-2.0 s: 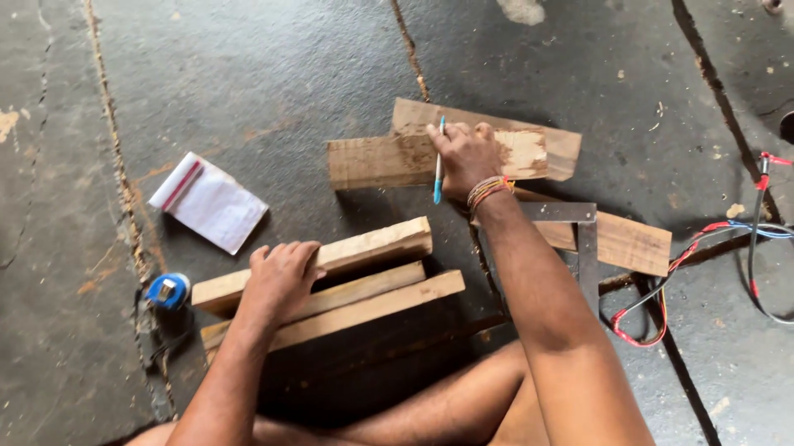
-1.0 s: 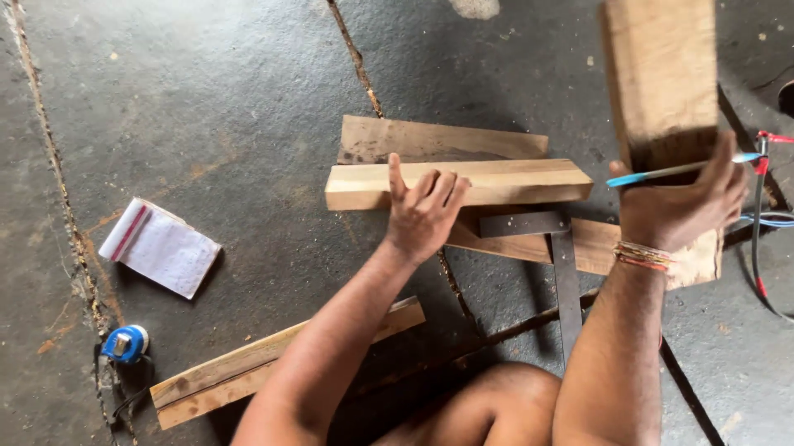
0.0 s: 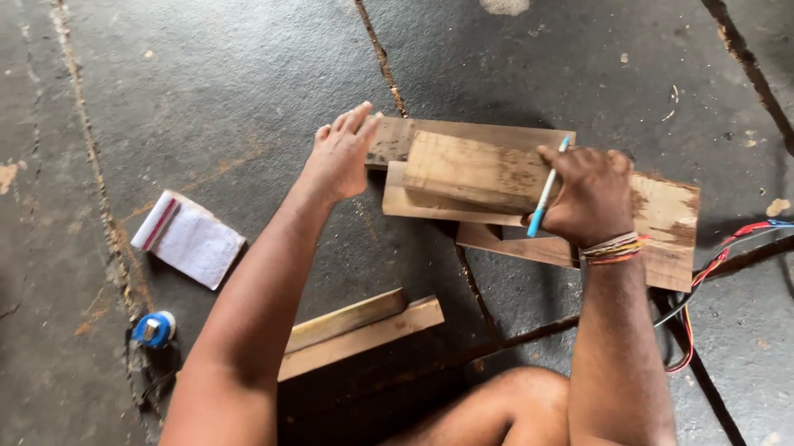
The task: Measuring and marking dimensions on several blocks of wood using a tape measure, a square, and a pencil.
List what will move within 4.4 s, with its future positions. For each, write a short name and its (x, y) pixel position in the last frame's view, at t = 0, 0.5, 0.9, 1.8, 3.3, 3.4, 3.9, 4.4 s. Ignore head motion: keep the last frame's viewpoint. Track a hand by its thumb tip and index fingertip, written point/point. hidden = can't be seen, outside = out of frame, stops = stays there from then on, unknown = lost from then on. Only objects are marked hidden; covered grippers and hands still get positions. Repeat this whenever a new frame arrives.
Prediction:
blue and white pen: (548, 188) (380, 265) (345, 275) (451, 267) (425, 263) (425, 261) (448, 259) (683, 193)
wide wood block with stained end: (546, 183) (321, 325) (274, 343) (315, 307) (274, 338) (275, 338) (286, 329) (550, 208)
left hand: (350, 171)/(379, 113) (246, 309)/(245, 297) (245, 333)/(235, 310) (218, 338)/(222, 331) (226, 333)/(218, 337) (226, 332)/(217, 336) (220, 314)/(212, 320) (437, 185)/(416, 190)
right hand: (521, 221)/(542, 152) (369, 305)/(361, 235) (329, 313)/(335, 276) (419, 267)/(425, 236) (400, 270)/(406, 245) (399, 270)/(407, 243) (415, 254)/(425, 232) (663, 179)/(705, 165)

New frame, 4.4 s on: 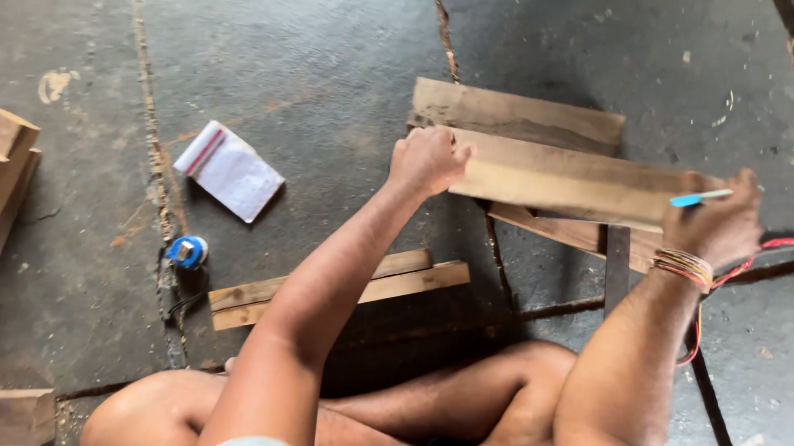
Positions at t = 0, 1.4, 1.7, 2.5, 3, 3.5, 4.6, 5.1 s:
blue and white pen: (701, 197) (337, 260) (336, 270) (440, 225) (427, 240) (445, 256) (444, 251) (447, 250)
wide wood block with stained end: (577, 183) (417, 190) stops
dark brown wood block: (519, 116) (312, 246) (324, 264) (322, 240) (322, 240) (329, 239) (334, 229) (332, 229)
short yellowish wood block: (323, 280) (323, 280) (323, 280) (310, 268) (311, 268) (314, 269) (319, 260) (317, 260)
long tan wood block: (366, 290) (366, 290) (366, 290) (334, 276) (333, 276) (339, 276) (343, 268) (340, 268)
left hand: (468, 148)/(446, 151) (236, 249)/(245, 253) (252, 268)/(255, 251) (227, 262)/(217, 276) (226, 261)/(218, 272) (226, 263)/(227, 274) (239, 251)/(242, 260) (236, 250)/(240, 254)
right hand: (684, 181)/(727, 173) (336, 263)/(314, 241) (318, 270)/(309, 250) (415, 218)/(429, 197) (404, 232)/(421, 208) (416, 235)/(436, 236) (416, 226)/(431, 223) (422, 225)/(434, 222)

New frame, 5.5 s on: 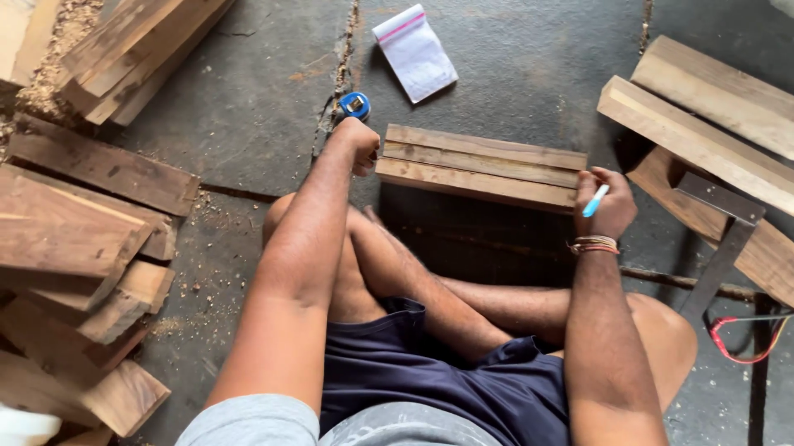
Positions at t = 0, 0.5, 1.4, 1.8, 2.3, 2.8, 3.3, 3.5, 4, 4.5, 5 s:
blue and white pen: (595, 201) (625, 202) (628, 201) (627, 200) (637, 204) (701, 250) (612, 197) (572, 194) (577, 194) (576, 199) (606, 192)
short yellowish wood block: (480, 165) (486, 161) (488, 161) (487, 161) (496, 158) (496, 158) (502, 173) (494, 174) (487, 175) (480, 177) (489, 169)
long tan wood block: (484, 185) (490, 181) (493, 182) (493, 182) (503, 176) (511, 184) (511, 195) (509, 196) (513, 197) (502, 199) (504, 190)
left hand: (377, 142)/(377, 153) (380, 159)/(384, 163) (387, 156)/(387, 159) (390, 156)/(386, 160) (389, 151)/(380, 134) (517, 214)/(543, 126) (512, 203)/(543, 143) (508, 203)/(540, 147) (508, 212)/(540, 148) (506, 211)/(533, 151) (517, 192)/(533, 149)
right hand: (583, 170)/(594, 171) (590, 175)/(599, 176) (596, 177)/(607, 181) (594, 177)/(606, 181) (619, 175)/(634, 182) (669, 222)/(668, 219) (587, 182)/(616, 162) (554, 182)/(575, 157) (554, 183)/(577, 162) (553, 183)/(575, 163) (584, 174)/(611, 168)

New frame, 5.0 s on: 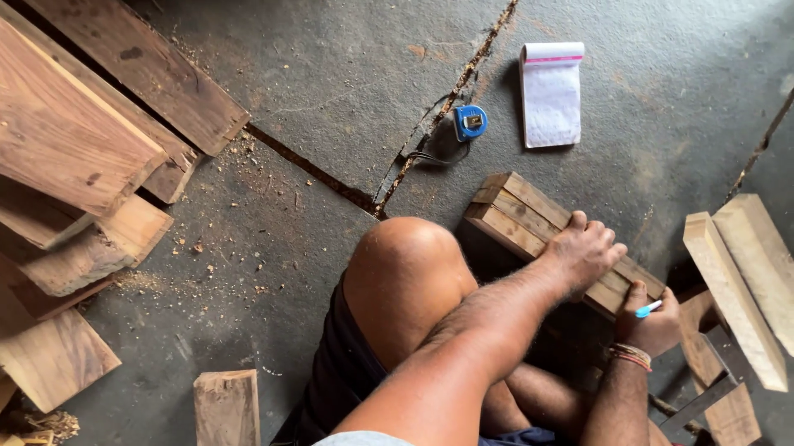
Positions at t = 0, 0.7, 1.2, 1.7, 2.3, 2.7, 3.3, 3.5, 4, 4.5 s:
blue and white pen: (649, 308) (715, 391) (722, 422) (672, 354) (627, 339) (665, 349) (658, 348) (637, 342) (725, 403) (720, 401)
metal try square: (712, 394) (754, 387) (745, 396) (720, 319) (670, 297) (656, 302) (687, 280) (700, 274) outside outside
dark brown wood block: (583, 235) (581, 231) (581, 231) (581, 231) (581, 231) (581, 231) (581, 231) (581, 231) (593, 218) (610, 220)
left hand: (580, 281)/(614, 249) (566, 283)/(626, 241) (566, 287)/(626, 237) (604, 294)/(652, 229) (638, 253)/(658, 232) (636, 254)/(659, 234) (644, 221)/(664, 194) (645, 217)/(668, 182) (604, 244)/(611, 205) (600, 233)/(592, 207)
right hand: (636, 284)/(660, 288) (700, 369)/(728, 380) (711, 421)/(722, 428) (691, 357)/(712, 350) (630, 326)/(657, 323) (666, 331)/(687, 330) (655, 326)/(690, 327) (625, 326)/(675, 312) (709, 389)/(731, 386) (701, 385)/(719, 387)

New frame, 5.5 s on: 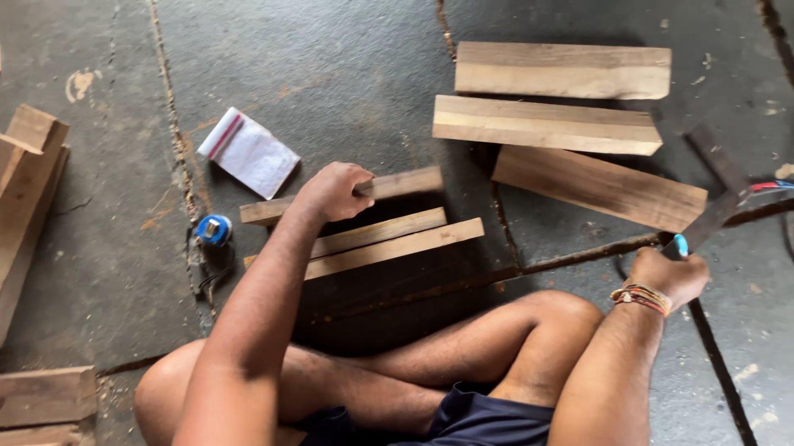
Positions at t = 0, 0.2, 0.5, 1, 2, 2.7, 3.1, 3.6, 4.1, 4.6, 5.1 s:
blue and white pen: (681, 245) (672, 243) (665, 224) (510, 143) (422, 185) stops
metal try square: (713, 217) (703, 212) (446, 232) stops
long pale wood block with angled end: (546, 125) (546, 125) (544, 122) (532, 130) (432, 166) stops
dark brown wood block: (341, 197) (339, 199) (339, 199) (339, 199) (267, 228) (264, 229) stops
left hand: (370, 203)/(372, 178) (398, 187)/(397, 160) (437, 151)/(459, 101) (415, 159)/(417, 136) (318, 233)/(314, 180) (331, 236)/(323, 180) stops
right hand: (649, 251)/(665, 247) (633, 252)/(660, 253) (622, 218)/(697, 221) (515, 158)/(519, 116) (399, 182)/(394, 161) stops

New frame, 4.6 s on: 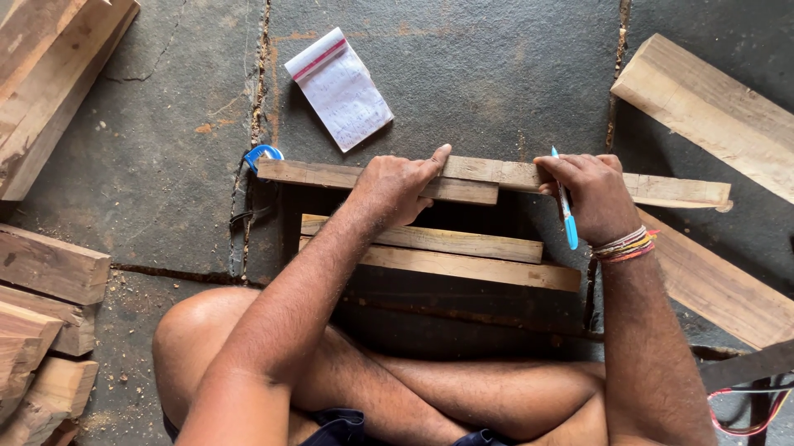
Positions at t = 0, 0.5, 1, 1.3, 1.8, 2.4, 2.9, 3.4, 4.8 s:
blue and white pen: (564, 199) (562, 199) (558, 198) (606, 202) (556, 196) (572, 192) (581, 185) (672, 197) (511, 311)
metal try square: (757, 364) (757, 364) (757, 364) (757, 364) (757, 364) (757, 364) (757, 364) (757, 364) (536, 237)
long pale wood block with angled end: (584, 182) (585, 182) (578, 181) (578, 181) (581, 179) (583, 173) (587, 168) (608, 152) (629, 158)
dark brown wood block: (377, 182) (377, 181) (374, 182) (375, 181) (375, 181) (377, 178) (383, 176) (430, 199) (425, 218)
left hand: (426, 208)/(445, 144) (427, 208)/(445, 143) (429, 207)/(441, 148) (426, 204)/(454, 151) (431, 202)/(453, 148) (432, 201)/(457, 142) (434, 196)/(439, 134) (470, 218)/(468, 223) (497, 190)/(505, 149)
right hand: (537, 186)/(539, 160) (536, 184)/(537, 160) (533, 185)/(535, 160) (548, 172)/(547, 146) (514, 189)/(510, 186) (526, 186)/(518, 191) (588, 168)/(579, 149) (634, 186)/(678, 159) (508, 306)/(534, 272)

